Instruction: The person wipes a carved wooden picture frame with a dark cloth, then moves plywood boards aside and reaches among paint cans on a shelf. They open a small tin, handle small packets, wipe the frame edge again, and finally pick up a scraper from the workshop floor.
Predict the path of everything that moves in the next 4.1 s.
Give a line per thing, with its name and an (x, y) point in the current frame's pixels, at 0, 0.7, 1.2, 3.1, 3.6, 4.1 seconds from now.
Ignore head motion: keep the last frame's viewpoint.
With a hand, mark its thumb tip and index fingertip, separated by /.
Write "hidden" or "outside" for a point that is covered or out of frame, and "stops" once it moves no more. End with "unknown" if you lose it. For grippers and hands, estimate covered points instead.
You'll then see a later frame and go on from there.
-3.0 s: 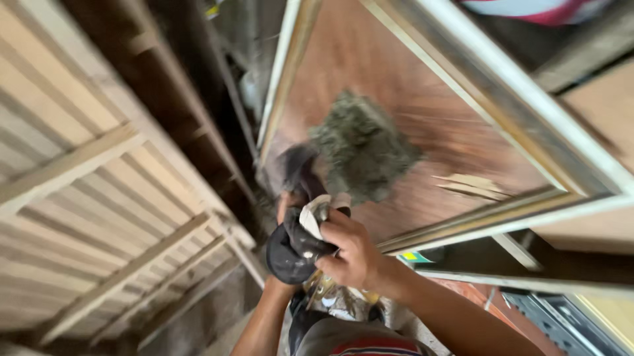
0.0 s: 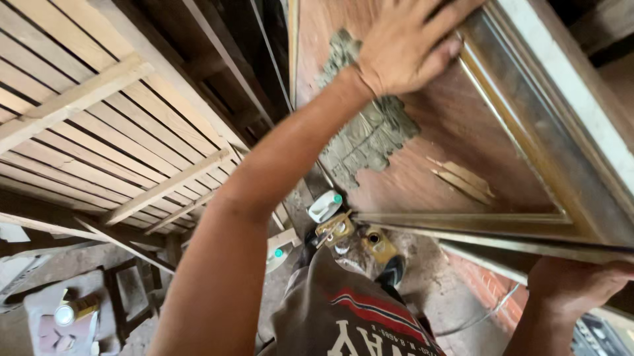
wooden picture frame with grey carved relief: (386, 133) (359, 150) (307, 144) (332, 169) (323, 156) (316, 144)
white panel with gold ornament: (570, 104) (430, 90) (420, 75) (404, 204) (383, 159) (346, 58)
left hand: (462, 42)/outside (383, 82)/(377, 51) (345, 88)/(344, 69) (348, 110)/(369, 54) unknown
right hand: (565, 233)/(616, 242) outside (456, 1)/outside (407, 253)/(408, 247) (383, 210)/(386, 204) (383, 142)/(399, 135)

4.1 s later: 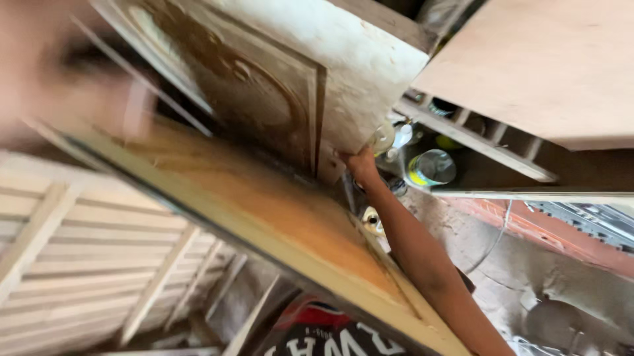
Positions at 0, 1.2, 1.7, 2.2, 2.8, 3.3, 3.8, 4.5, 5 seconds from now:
wooden picture frame with grey carved relief: (267, 208) hidden (222, 81) (281, 123) stops
white panel with gold ornament: (258, 89) (345, 55) (345, 55) hidden hidden hidden hidden hidden hidden
thin wooden stick: hidden hidden hidden hidden (326, 261) (326, 261) (333, 255) outside outside
right hand: (332, 146)/(342, 132) (369, 202)/(372, 187) (332, 145)/(343, 138) (429, 233)/(435, 218) (440, 282)/(434, 265) (405, 314)/(402, 302) (388, 300)/(387, 290) outside outside

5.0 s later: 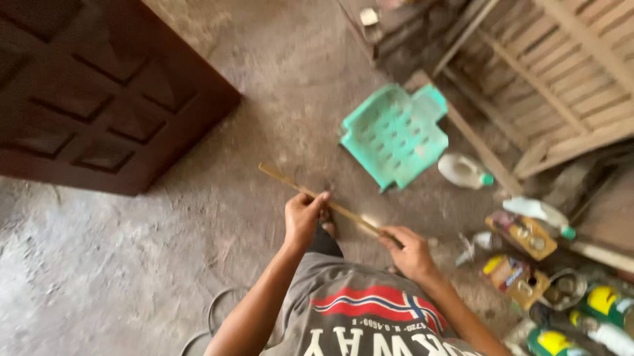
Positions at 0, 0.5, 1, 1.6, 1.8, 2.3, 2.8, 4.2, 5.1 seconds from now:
thin wooden stick: (330, 205) (324, 56) outside outside outside outside outside hidden hidden
left hand: (326, 193)/(324, 201) (276, 117)/(281, 111) outside outside outside unknown
right hand: (381, 238)/(382, 227) (355, 120)/(356, 120) outside outside outside outside outside outside unknown

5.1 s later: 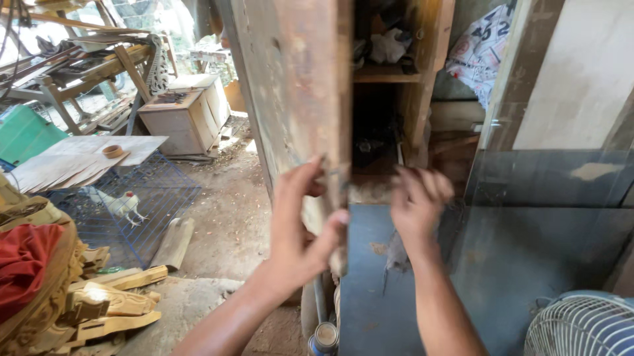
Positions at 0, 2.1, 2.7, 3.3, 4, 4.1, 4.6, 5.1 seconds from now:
weathered cabinet door: (302, 109) (276, 194) hidden hidden hidden hidden hidden hidden
right hand: (399, 180)/(401, 171) outside unknown

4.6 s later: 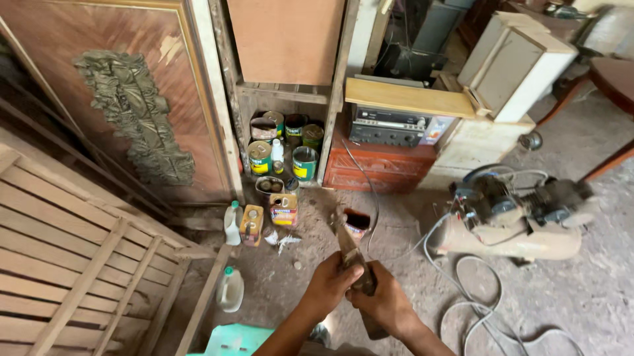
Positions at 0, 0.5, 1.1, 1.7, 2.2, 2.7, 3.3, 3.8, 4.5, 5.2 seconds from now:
claw hammer with thick wooden handle: (355, 262) (367, 151) (337, 140) (304, 138) (322, 121) (323, 99) (305, 77) (333, 98) (331, 110) (318, 98)
left hand: (359, 271)/(359, 265) (361, 160)/(356, 159) (315, 167)/(310, 169) (278, 143)/(276, 144) (289, 122)/(283, 124) (314, 107)/(310, 110) (284, 54)/(274, 27) (241, 5)/(225, 15) (231, 48)/(231, 55) (311, 114)/(302, 113)
right hand: (349, 294)/(359, 273) (365, 186)/(366, 181) (340, 166)/(340, 165) (312, 165)/(313, 161) (328, 145)/(328, 139) (328, 115)/(328, 117) (320, 98)/(315, 92) (341, 116)/(343, 112) (340, 129)/(340, 122) (329, 113)/(330, 115)

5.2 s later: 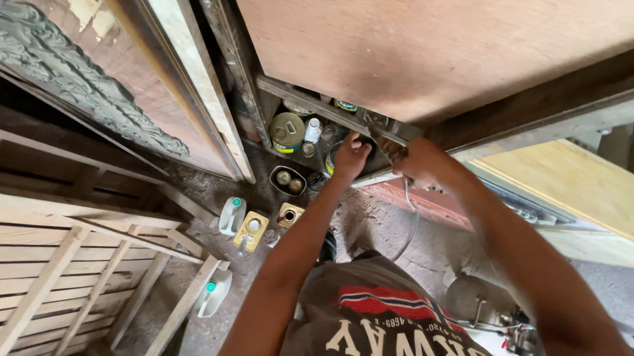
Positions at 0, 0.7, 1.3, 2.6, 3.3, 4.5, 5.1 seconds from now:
claw hammer with thick wooden handle: (391, 148) (408, 173) (415, 223) (515, 155) (522, 163) (522, 163) hidden
plywood sheet: (406, 49) (406, 49) (406, 49) (406, 49) (412, 5) (404, 35) (425, 43)
left hand: (372, 141)/(359, 126) (370, 113)/(369, 116) (362, 140)/(357, 140) (452, 186)/(466, 168) (256, 6)/outside (212, 30)/(202, 15) (310, 95)/(307, 75)
right hand: (399, 176)/(400, 171) (414, 189)/(411, 181) (413, 245)/(415, 231) (502, 165)/(530, 156) (437, 81)/(449, 83) (458, 131)/(460, 139) (547, 151)/(538, 156)

